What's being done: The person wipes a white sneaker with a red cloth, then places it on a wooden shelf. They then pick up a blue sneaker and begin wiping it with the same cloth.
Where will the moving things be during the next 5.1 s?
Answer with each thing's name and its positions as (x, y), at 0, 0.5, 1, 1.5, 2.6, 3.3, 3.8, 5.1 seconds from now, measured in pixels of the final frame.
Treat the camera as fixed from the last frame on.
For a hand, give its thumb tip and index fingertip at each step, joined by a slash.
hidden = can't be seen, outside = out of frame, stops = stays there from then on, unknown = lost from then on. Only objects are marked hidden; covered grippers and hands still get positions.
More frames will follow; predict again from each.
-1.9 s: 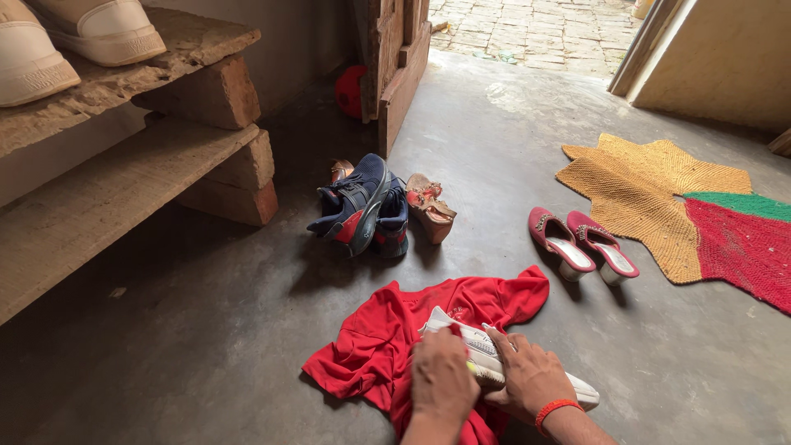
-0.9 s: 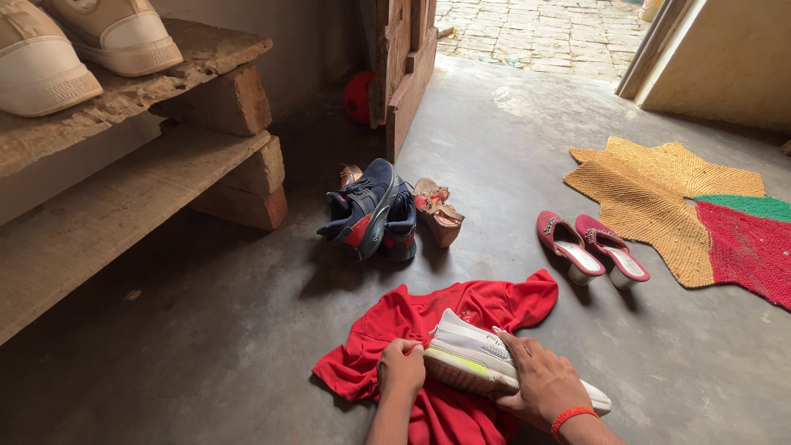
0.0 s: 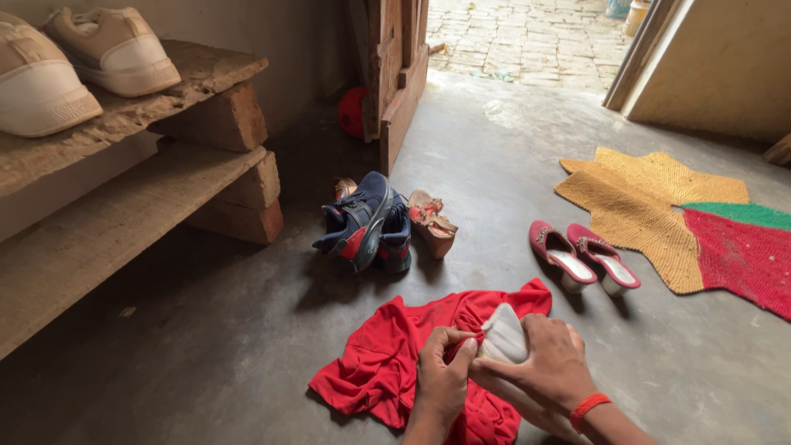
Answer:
white sneaker: (507, 349) (484, 327) (486, 326) (487, 335) (504, 357) (524, 339) (503, 310) (511, 335)
red cloth: (408, 358) (389, 360) (393, 360) (393, 356) (394, 356) (422, 352) (420, 354) (407, 357)
left hand: (471, 341)/(473, 341) (449, 326)/(446, 324) (468, 351)/(464, 346) (457, 353)/(451, 347) (450, 326)/(450, 323) (519, 381)/(494, 338) (555, 407)/(494, 343) (529, 377)/(470, 328)
right hand: (481, 362)/(520, 337) (504, 333)/(501, 325) (485, 364)/(474, 346) (488, 347)/(480, 328) (500, 371)/(496, 367) (529, 312)/(478, 341) (525, 294)/(480, 320) (522, 303)/(467, 333)

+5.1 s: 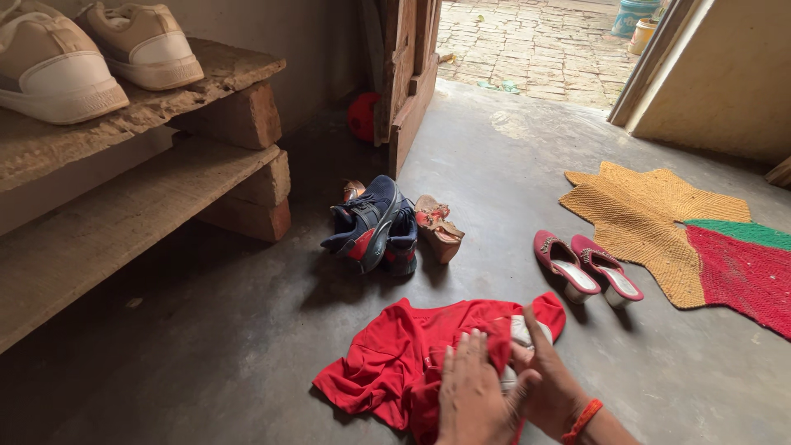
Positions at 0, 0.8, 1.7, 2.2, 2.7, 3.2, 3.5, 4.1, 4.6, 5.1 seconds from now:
white sneaker: (522, 344) (522, 345) (495, 381) (501, 385) (505, 384) (538, 383) (550, 388) (549, 379) (560, 359) (563, 353)
red cloth: (418, 361) (416, 363) (403, 357) (411, 358) (415, 358) (430, 359) (429, 354) (442, 353) (459, 355) (462, 359)
left hand: (539, 386)/(480, 336) (504, 351)/(485, 324) (446, 315)/(462, 349) (468, 317)/(477, 356) (461, 317)/(479, 363) (443, 323)/(440, 352) (485, 329)/(466, 314) (493, 386)/(497, 363) (550, 380)/(552, 343) (569, 426)/(548, 369)
right hand: (533, 312)/(477, 340) (553, 287)/(485, 316) (487, 376)/(502, 377) (515, 442)/(495, 395) (511, 426)/(509, 413) (542, 365)/(557, 394) (566, 360)/(561, 393) (544, 390)/(540, 367) (533, 402)/(531, 356) (564, 369)/(542, 358)

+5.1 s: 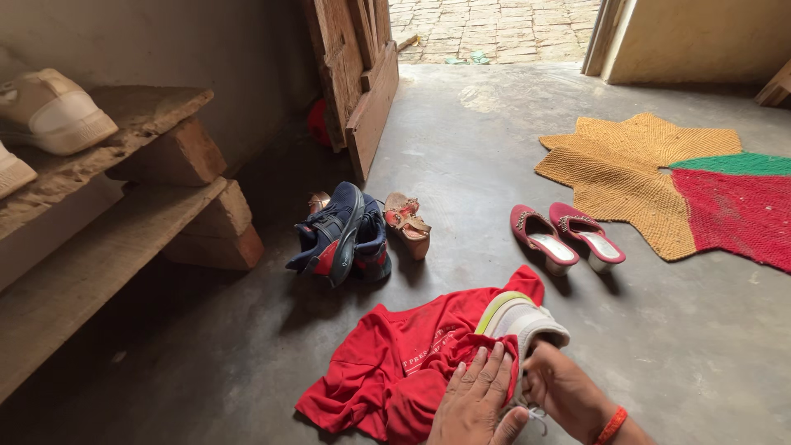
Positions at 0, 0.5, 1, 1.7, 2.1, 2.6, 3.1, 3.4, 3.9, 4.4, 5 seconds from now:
white sneaker: (522, 334) (532, 326) (536, 332) (555, 351) (549, 370) (541, 343) (520, 345) (526, 356) (522, 352) (508, 341) (515, 364)
red cloth: (414, 361) (416, 370) (426, 384) (387, 416) outside outside (405, 367) (435, 350) (418, 343) (379, 346) (402, 350)
left hand: (525, 413)/(503, 355) (565, 381)/(527, 310) (575, 397)/(535, 328) (510, 405)/(502, 349) (484, 385)/(476, 344) (514, 328)/(504, 305) (486, 394)/(480, 364) (465, 381)/(469, 372) (464, 374)/(465, 361) (328, 319)/(344, 311) (464, 386)/(467, 360)
right hand: (523, 351)/(503, 342) (550, 329)/(514, 335) (567, 339)/(510, 333) (639, 341)/(541, 324) (573, 368)/(500, 364) (554, 338)/(503, 348) (536, 324)/(508, 323) (533, 337)/(515, 332) (520, 350)/(509, 339) (536, 347)/(528, 334) (495, 369)/(490, 353)

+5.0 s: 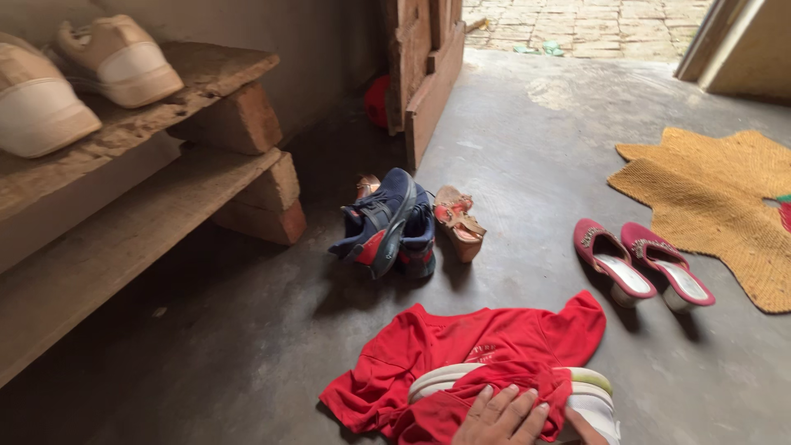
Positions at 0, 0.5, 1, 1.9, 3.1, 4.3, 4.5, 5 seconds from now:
white sneaker: (571, 398) (535, 402) (526, 399) (526, 400) (504, 390) (514, 404) (510, 404) (525, 403)
red cloth: (457, 365) (455, 352) (450, 358) (451, 354) stops
left hand: (524, 419)/(531, 392) (484, 400)/(498, 372) (464, 391)/(470, 376) (467, 398)/(481, 382) (525, 428)/(535, 404) (479, 392)/(486, 359) (459, 378)/(461, 364) (505, 399)/(516, 365)
right hand: (547, 399)/(541, 379) (527, 413)/(516, 404) (528, 419)/(520, 415) (526, 435)/(521, 417) outside/(521, 422) outside/(512, 419) outside/(515, 418) outside/(518, 423)

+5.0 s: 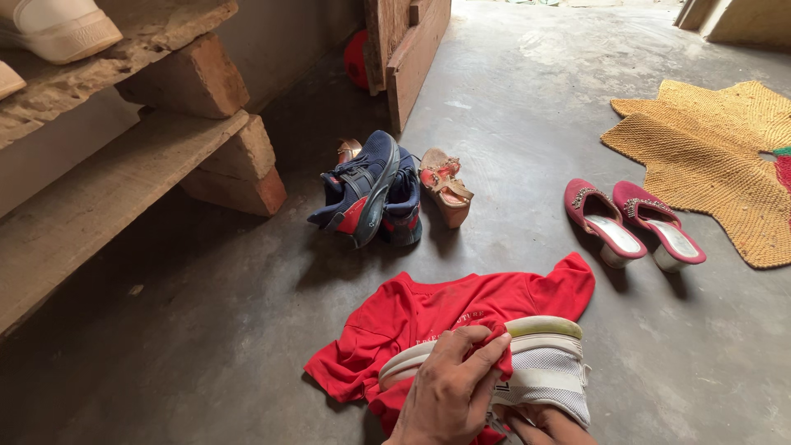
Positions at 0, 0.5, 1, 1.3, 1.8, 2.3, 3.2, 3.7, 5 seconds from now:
white sneaker: (517, 371) (507, 359) (524, 367) (508, 368) (509, 364) (505, 358) (483, 339) (490, 321) (466, 323)
red cloth: (430, 328) (435, 324) (438, 342) (431, 321) (421, 329) (431, 323) (412, 327) (385, 325) (370, 360)
left hand: (495, 374)/(506, 338) (429, 359)/(432, 350) (487, 392)/(492, 350) (460, 356)/(455, 344) (464, 371)/(464, 334) (457, 366)/(463, 329) (478, 367)/(500, 336) (440, 344)/(445, 310) (448, 354)/(457, 308)
right hand: (514, 423)/(510, 390) (528, 392)/(523, 362) (523, 376)/(519, 357) (524, 374)/(514, 362) (528, 371)/(517, 359) (524, 374)/(515, 355) (496, 370)/(481, 353) (474, 359)/(475, 360) (460, 376)/(452, 364)

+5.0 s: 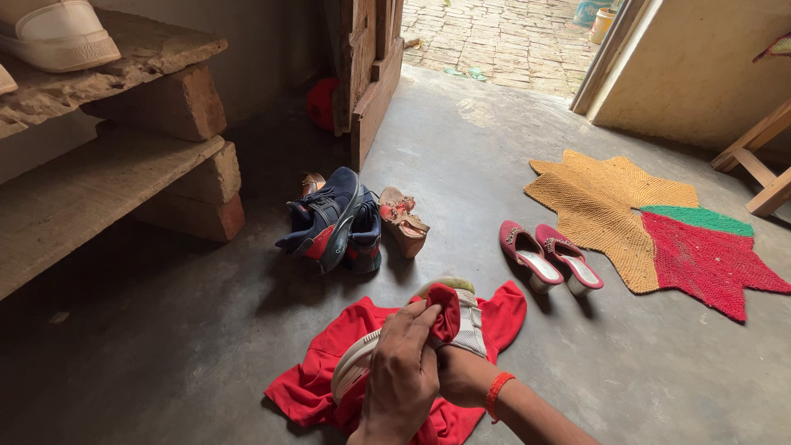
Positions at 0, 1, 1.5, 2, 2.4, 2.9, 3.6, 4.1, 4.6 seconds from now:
white sneaker: (426, 331) (429, 336) (423, 348) (426, 347) (434, 345) (457, 336) (448, 387) (452, 389) (435, 374)
red cloth: (358, 352) (341, 364) (374, 375) (369, 381) (382, 391) (382, 399) (364, 380) (377, 361) (380, 369)
left hand: (424, 344)/(432, 305) (392, 343)/(404, 322) (363, 361)/(368, 357) (373, 353)/(377, 354) (341, 371)/(343, 369) (361, 339)/(372, 326) (392, 349)/(379, 319) (413, 378)/(393, 335) (382, 359)/(362, 340)
right hand: (423, 378)/(414, 370) (422, 373)/(420, 378) (424, 370)/(423, 374) (421, 370)/(421, 375) (449, 346)/(443, 353) (505, 310)/(475, 303) (417, 397)/(419, 379) (427, 400)/(430, 386) (426, 360)/(443, 328)

